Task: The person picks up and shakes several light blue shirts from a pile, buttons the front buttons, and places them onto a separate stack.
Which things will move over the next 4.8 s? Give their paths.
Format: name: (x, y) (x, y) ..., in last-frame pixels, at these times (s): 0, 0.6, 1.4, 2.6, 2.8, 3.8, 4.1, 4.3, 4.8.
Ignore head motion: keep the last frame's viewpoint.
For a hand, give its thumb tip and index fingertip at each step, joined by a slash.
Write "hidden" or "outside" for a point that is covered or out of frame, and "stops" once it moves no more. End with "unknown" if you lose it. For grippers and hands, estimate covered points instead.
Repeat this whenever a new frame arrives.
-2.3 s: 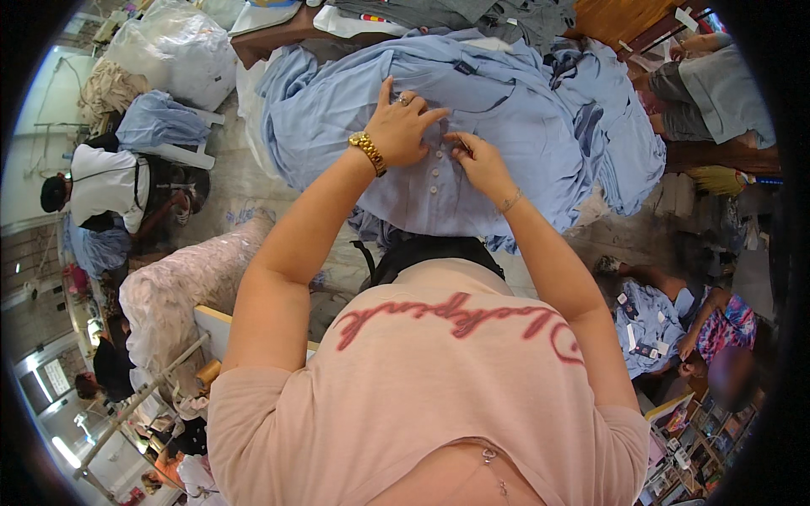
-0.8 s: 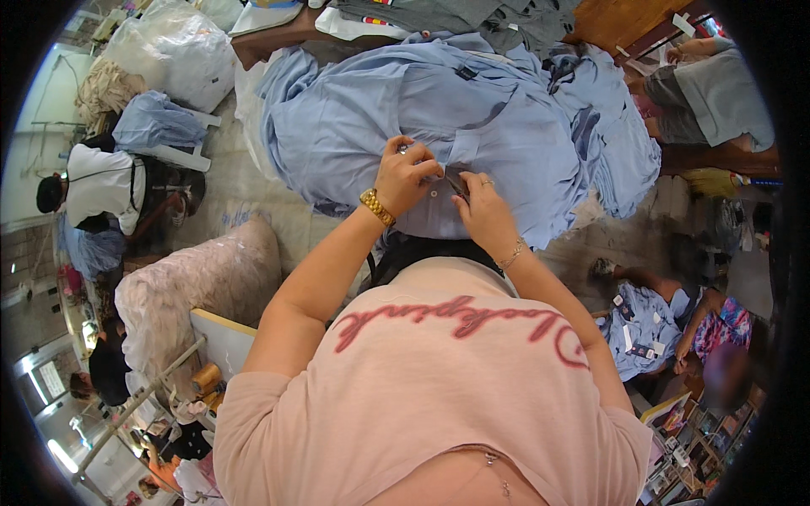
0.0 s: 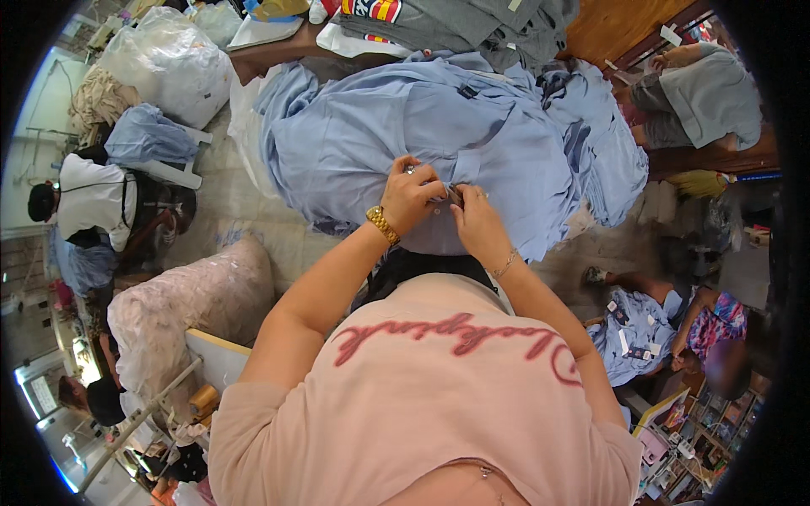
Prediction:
light blue buttoned shirt: (428, 158) (430, 160) (430, 168) (704, 327) (728, 312) (629, 128) (618, 135) (620, 133) (598, 122)
small metal thread snips: (454, 196) (455, 194) (543, 255) hidden hidden hidden hidden hidden (590, 242)
left hand: (436, 198)/(439, 195) (435, 197)/(437, 196) (303, 183)/(298, 178) (301, 26)/outside outside (535, 76)/(539, 79) (549, 110)/(549, 102) (574, 110)/(578, 94) (551, 194)/(557, 176)
right hand: (455, 207)/(460, 190) (459, 202)/(463, 190) (538, 251)/(546, 246) (710, 374)/(705, 368) (713, 375)/(712, 371) (632, 224)/(632, 222) (615, 234)/(615, 235) (619, 237)/(618, 238) (585, 238)/(585, 238)

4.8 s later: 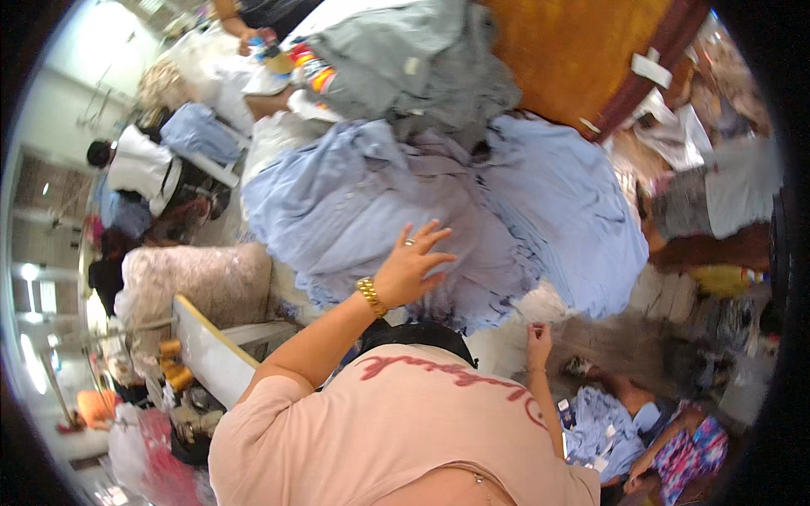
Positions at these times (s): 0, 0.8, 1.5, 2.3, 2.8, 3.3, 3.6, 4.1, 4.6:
light blue buttoned shirt: (373, 209) (345, 215) (325, 208) (307, 208) (345, 189) (339, 192) (355, 194) (375, 186) (369, 183)
small metal thread snips: (538, 329) (489, 276) (479, 220) (462, 149) (497, 64) outside outside outside outside
left hand: (436, 270)/(446, 253) (298, 148)/(296, 138) (231, 199)/(248, 193) (253, 177)/(265, 170) (343, 187)/(338, 198) (370, 200)/(364, 189) (364, 179)/(358, 179) (374, 181)/(368, 185) (359, 159)/(356, 172)
right hand: (532, 324)/(534, 324) (481, 265)/(477, 275) (461, 180)/(466, 178) (443, 145)/(449, 153) outside unknown

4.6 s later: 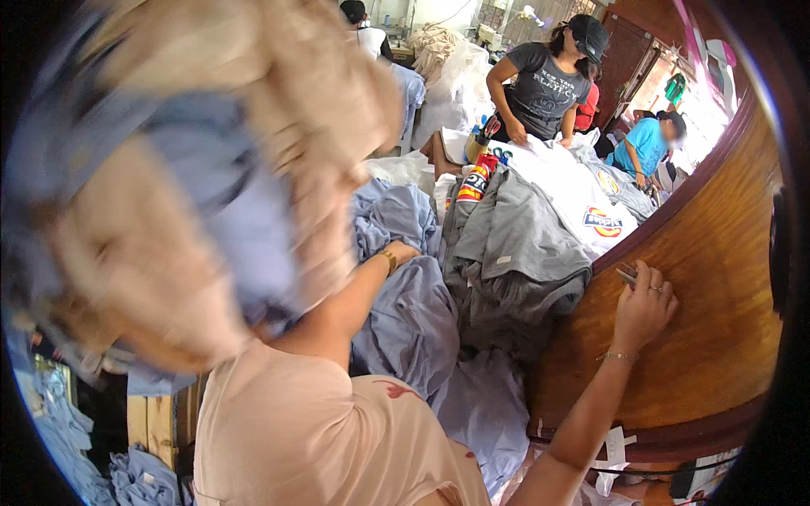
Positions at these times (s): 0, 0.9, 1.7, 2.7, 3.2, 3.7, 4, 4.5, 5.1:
light blue buttoned shirt: (405, 272) (410, 315) (381, 272) (456, 214) (384, 147) (360, 266) (360, 273) (361, 266) (363, 265)
small metal thread snips: (628, 276) hidden hidden hidden hidden (291, 436) (301, 391) (324, 311) (342, 278)
left hand: (423, 256)/(412, 258) (381, 283)/(378, 279) (357, 267)/(355, 274) outside (425, 27)/(440, 30) (341, 160)/(348, 161) (333, 170)/(340, 167) (344, 268)/(350, 272) (363, 262)/(367, 265)
right hand: (638, 279)/(645, 259) (445, 387)/(446, 383) (407, 305)/(418, 304) unknown

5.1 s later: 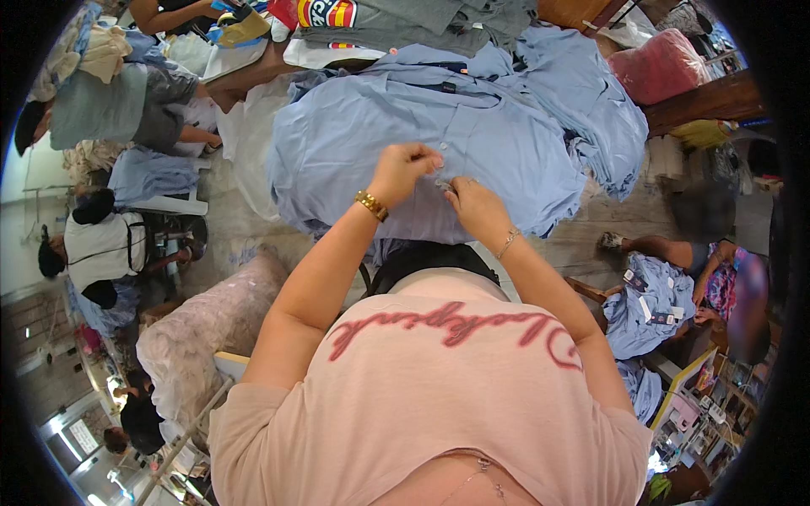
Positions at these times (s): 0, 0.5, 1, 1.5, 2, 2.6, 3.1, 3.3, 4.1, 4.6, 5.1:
small metal thread snips: (445, 186) (457, 202) (448, 167) (456, 176) (456, 157) (461, 154) (503, 180) (505, 141) (507, 170) (499, 103) (497, 99)
left hand: (429, 156)/(430, 151) (443, 142)/(438, 136) (442, 144)/(436, 144) (441, 138)/(434, 132) (442, 134)/(435, 134) (390, 101)/(389, 95) (329, 103)/(330, 97) (372, 93)/(375, 84) (393, 153)/(397, 141) (409, 88)/(409, 86) (403, 87)/(407, 79)
right hand: (449, 195)/(457, 189) (457, 209)/(457, 195) (451, 177)/(459, 172) (455, 183)/(458, 172) (459, 163)/(468, 160) (462, 160)/(470, 158) (498, 180)/(504, 177) (498, 139)/(498, 133) (495, 168)/(493, 162) (483, 112)/(480, 110) (486, 106)/(482, 103)

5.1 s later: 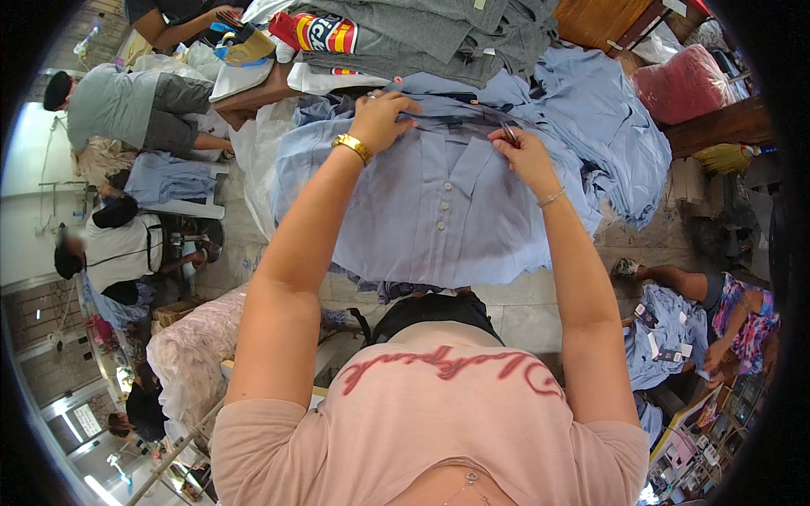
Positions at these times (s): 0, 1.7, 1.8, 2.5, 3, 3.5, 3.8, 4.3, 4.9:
small metal thread snips: (510, 134) hidden hidden hidden (495, 185) (479, 166) (479, 170) (508, 234) (525, 280)
left hand: (410, 120)/(414, 110) (423, 143)/(431, 143) (426, 143)/(432, 144) (430, 144)/(437, 146) (444, 165)/(448, 145) (430, 175)/(437, 145) (433, 174)/(441, 146) (352, 150)/(360, 151) (306, 228)/(298, 224)
right hand: (498, 142)/(495, 138) (453, 267)/(452, 247) (443, 268)/(440, 248) (410, 275)/(407, 254) (474, 184)/(472, 173) (445, 177)/(462, 161) (444, 179)/(465, 164) (556, 228)/(550, 222) (533, 264)/(531, 270)

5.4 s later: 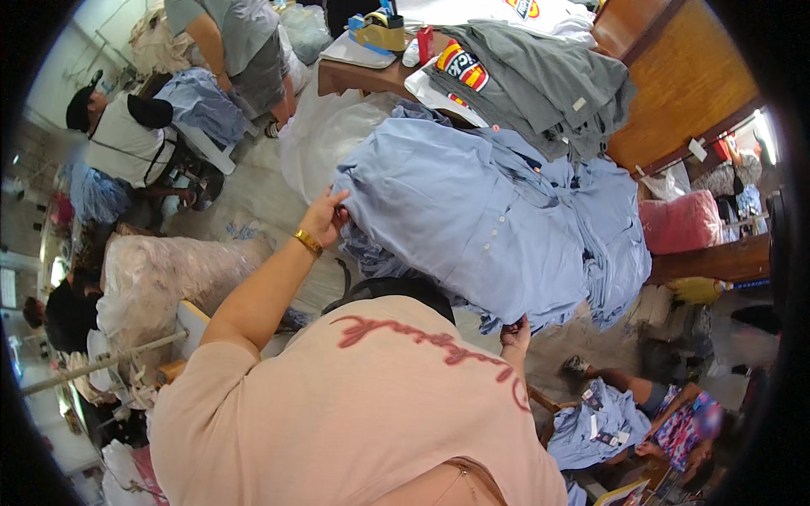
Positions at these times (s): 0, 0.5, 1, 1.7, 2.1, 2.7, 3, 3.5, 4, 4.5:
light blue buttoned shirt: (468, 221) (457, 213) (473, 289) (429, 384) (417, 490) (377, 505) (414, 482) (405, 459) stops
small metal thread snips: (513, 328) hidden hidden hidden hidden hidden (481, 436) (504, 403) hidden hidden
left hand: (345, 189)/(345, 189) (315, 159)/(318, 159) (279, 410)/(255, 386) (437, 502)/(423, 500) outside outside outside (456, 500)/(446, 496) unknown
right hand: (524, 315)/(521, 320) (636, 314)/(635, 315) (688, 154)/(697, 135) (456, 307)/(435, 288) (421, 401)/(387, 401) (411, 474)/(408, 474) (479, 434)/(476, 437) (502, 405)/(501, 403) (577, 378)/(574, 373) (570, 347)/(567, 345)

